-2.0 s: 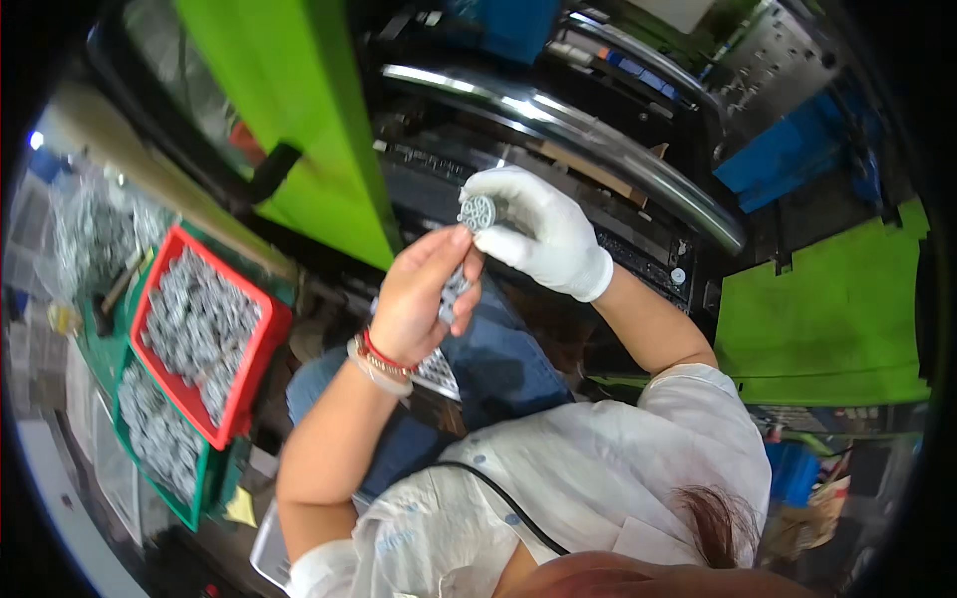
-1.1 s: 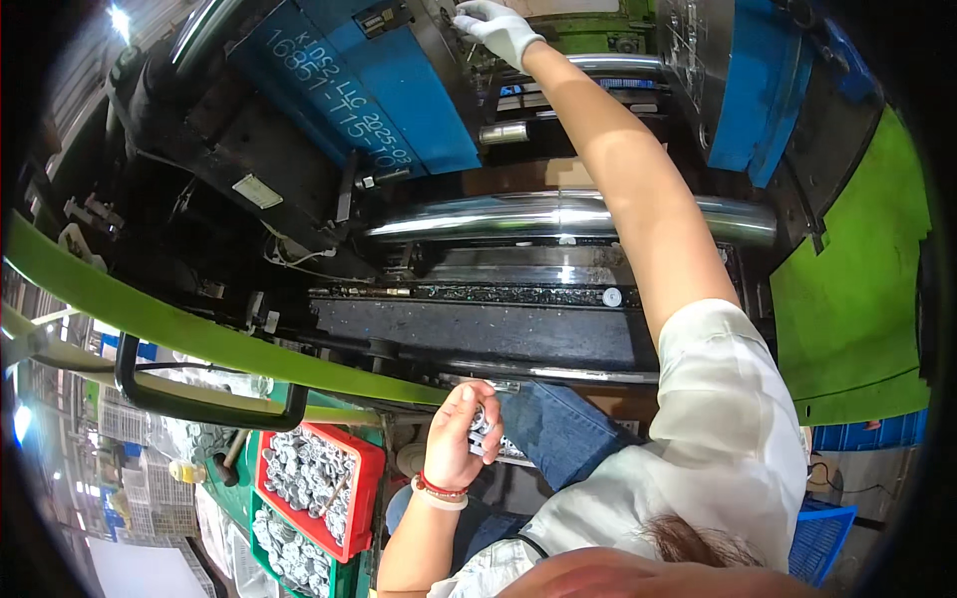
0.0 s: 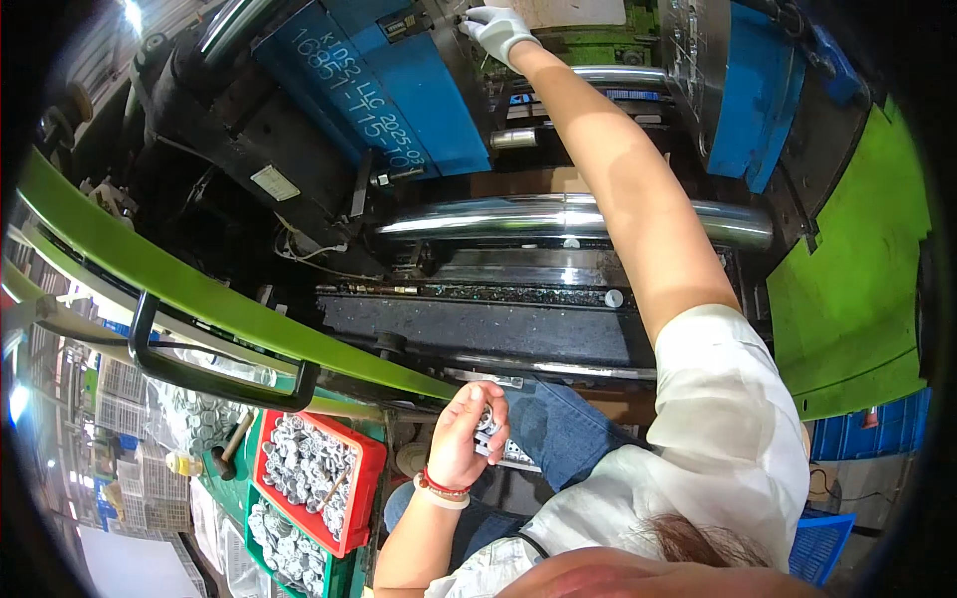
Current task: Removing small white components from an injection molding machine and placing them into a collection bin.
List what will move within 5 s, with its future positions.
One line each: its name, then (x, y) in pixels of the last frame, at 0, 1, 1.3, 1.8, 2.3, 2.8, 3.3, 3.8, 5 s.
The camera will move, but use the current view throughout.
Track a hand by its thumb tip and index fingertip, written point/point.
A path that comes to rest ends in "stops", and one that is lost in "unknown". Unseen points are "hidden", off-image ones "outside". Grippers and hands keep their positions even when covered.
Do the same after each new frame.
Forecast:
small grey perforated disc: hidden hidden (462, 403) (459, 360) (457, 371) hidden hidden hidden hidden
right hand: (461, 25)/(468, 16) (459, 341)/(451, 329) (470, 404)/(458, 390) (459, 366)/(460, 350) (465, 388)/(446, 362) (497, 69)/(498, 55) (482, 58)/(483, 46) (481, 55)/(482, 46) (471, 58)/(479, 42)

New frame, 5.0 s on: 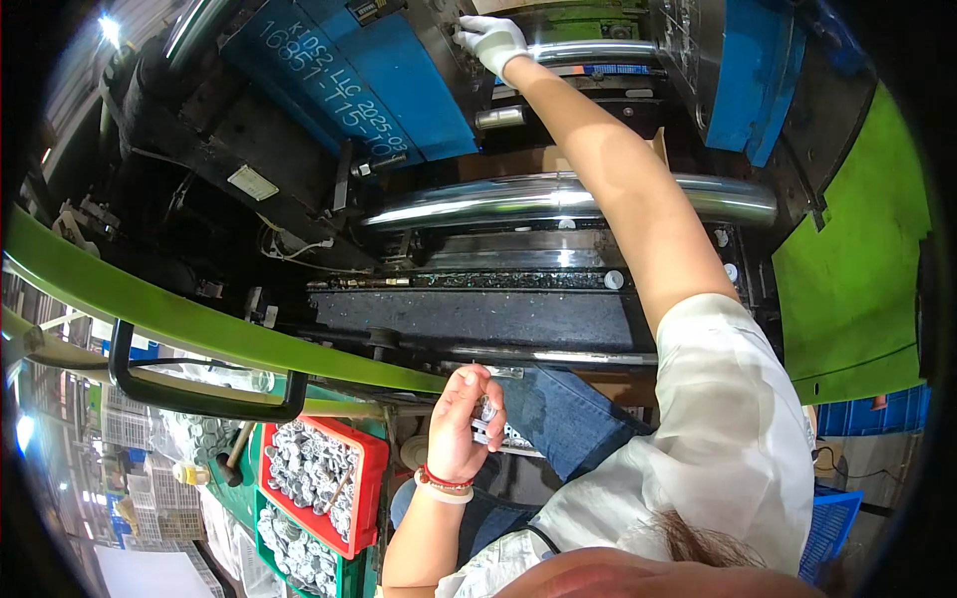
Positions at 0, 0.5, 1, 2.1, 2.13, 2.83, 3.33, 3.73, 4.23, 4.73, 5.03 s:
left hand: (463, 374)/(485, 375) (463, 378)/(484, 378) (468, 381)/(487, 381) (442, 366)/(479, 366) (438, 366)/(477, 364) (399, 378)/(461, 346) (441, 370)/(460, 348) (446, 371)/(465, 351) (479, 374)/(495, 360) (486, 364)/(502, 357) (489, 363)/(504, 358)
right hand: (451, 37)/(459, 21) (454, 32)/(463, 20) (458, 33)/(465, 18) (455, 138)/(445, 117) (456, 186)/(443, 164) (483, 403)/(456, 392) (463, 372)/(441, 358) (467, 377)/(444, 350) (506, 49)/(509, 36) (476, 22)/(475, 10) (470, 21)/(471, 11)

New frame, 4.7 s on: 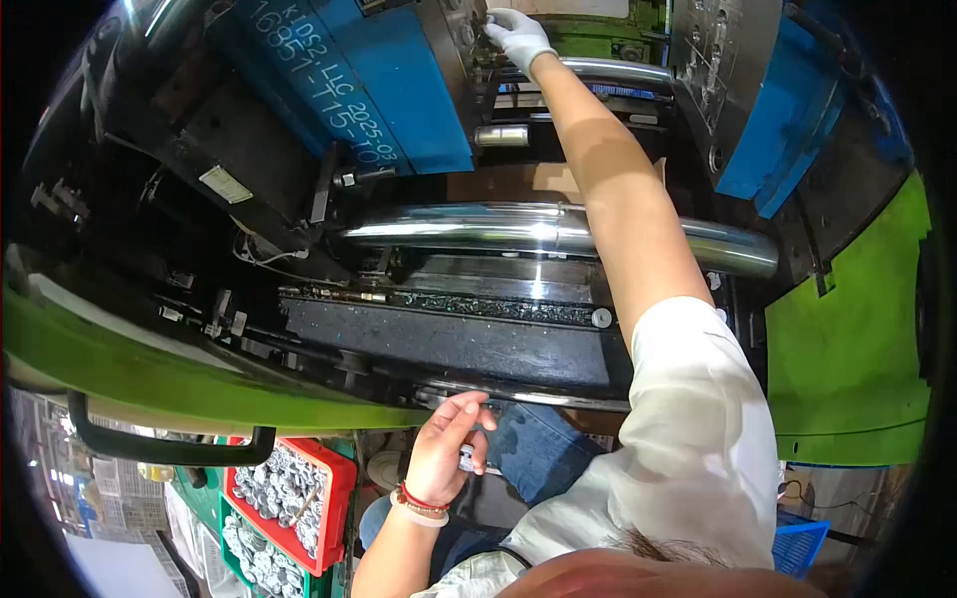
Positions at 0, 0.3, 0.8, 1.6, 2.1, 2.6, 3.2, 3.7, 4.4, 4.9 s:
handful of small grey perforated discs: (467, 457) (468, 455) (475, 459) (462, 437) (436, 417) (448, 450) hidden hidden hidden hidden
left hand: (467, 405)/(483, 398) (469, 405)/(486, 398) (474, 406)/(492, 399) (431, 384)/(461, 384) (399, 391)/(436, 384) (429, 418)/(460, 418) (436, 408)/(461, 403) (442, 399)/(469, 389) unknown
right hand: (487, 26)/(488, 13) (481, 25)/(484, 13) (478, 23)/(483, 11) (453, 77)/(446, 47) (459, 435)/(423, 408) (444, 446)/(427, 386) (461, 420)/(436, 388) (484, 4)/outside outside outside

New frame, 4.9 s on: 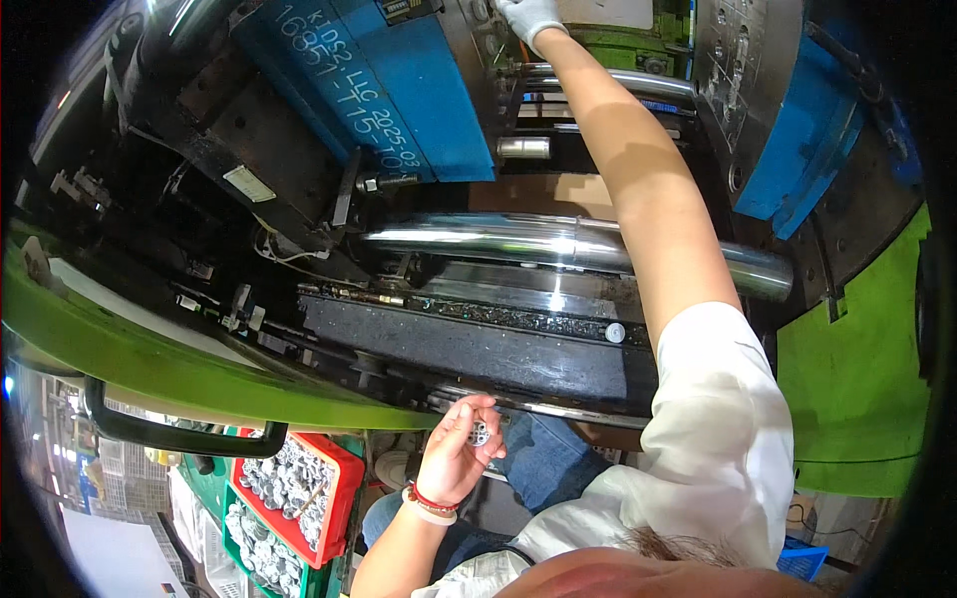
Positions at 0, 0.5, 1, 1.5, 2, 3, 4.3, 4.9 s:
small grey perforated disc: (477, 434) (479, 434) (460, 421) (438, 393) (457, 417) hidden hidden hidden
left hand: (460, 408)/(489, 401) (459, 406)/(491, 399) (400, 397)/(463, 369) (438, 409)/(457, 384) (445, 418)/(466, 422) (471, 424)/(491, 409) (483, 428)/(502, 416) (485, 427)/(503, 415)
right hand: (492, 2)/outside (506, 10)/outside (463, 367)/(439, 351) (448, 401)/(446, 384) (474, 433)/(444, 405) outside outside (530, 0)/outside

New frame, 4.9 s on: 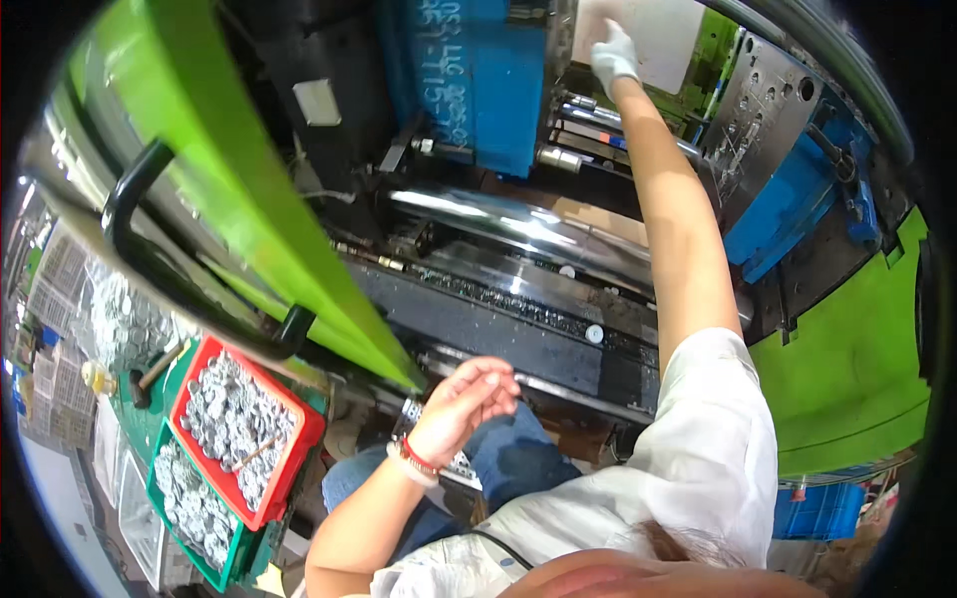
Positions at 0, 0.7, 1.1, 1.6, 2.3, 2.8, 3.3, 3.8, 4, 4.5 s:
large grey disc with holes: hidden hidden hidden hidden (194, 497) (417, 376) (425, 376) (433, 393) (436, 384) (516, 270)
large grey disc with holes: hidden hidden hidden hidden hidden (364, 408) (386, 423) (405, 435) (410, 432) (428, 430)
left hand: (491, 380)/(506, 373) (233, 481)/(230, 474) (199, 492)/(194, 487) (177, 507)/(181, 499) (193, 485)/(193, 488) (389, 390)/(388, 367) (405, 380)/(425, 374) (412, 390)/(435, 388) (417, 385)/(440, 384) (430, 385)/(452, 376)
right hand: (597, 43)/(600, 22) (494, 360)/(477, 351) (495, 372)/(480, 366) (505, 374)/(491, 369) (489, 399)/(472, 397) (425, 383)/(424, 361) (442, 381)/(427, 345) (436, 428)/(415, 359) (444, 415)/(425, 354) (508, 300)/(507, 257)

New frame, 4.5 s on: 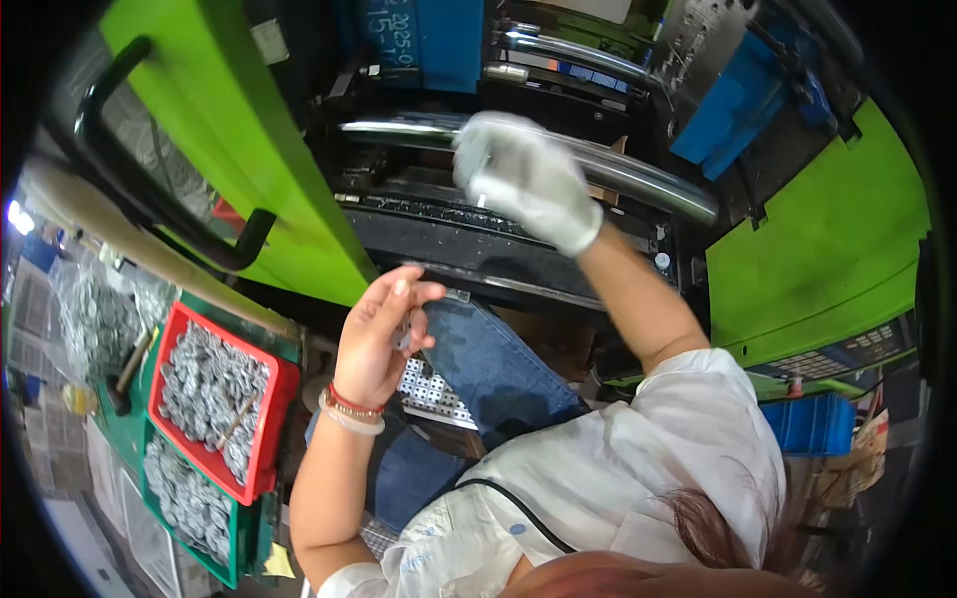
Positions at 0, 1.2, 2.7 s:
large grey disc with holes: (402, 335) (408, 339) (410, 297)
left hand: (399, 283)/(420, 273) (408, 303)/(417, 301) (375, 282)/(421, 287)
right hand: (469, 187)/(462, 149) (494, 30)/(496, 20) (416, 296)/(399, 272)

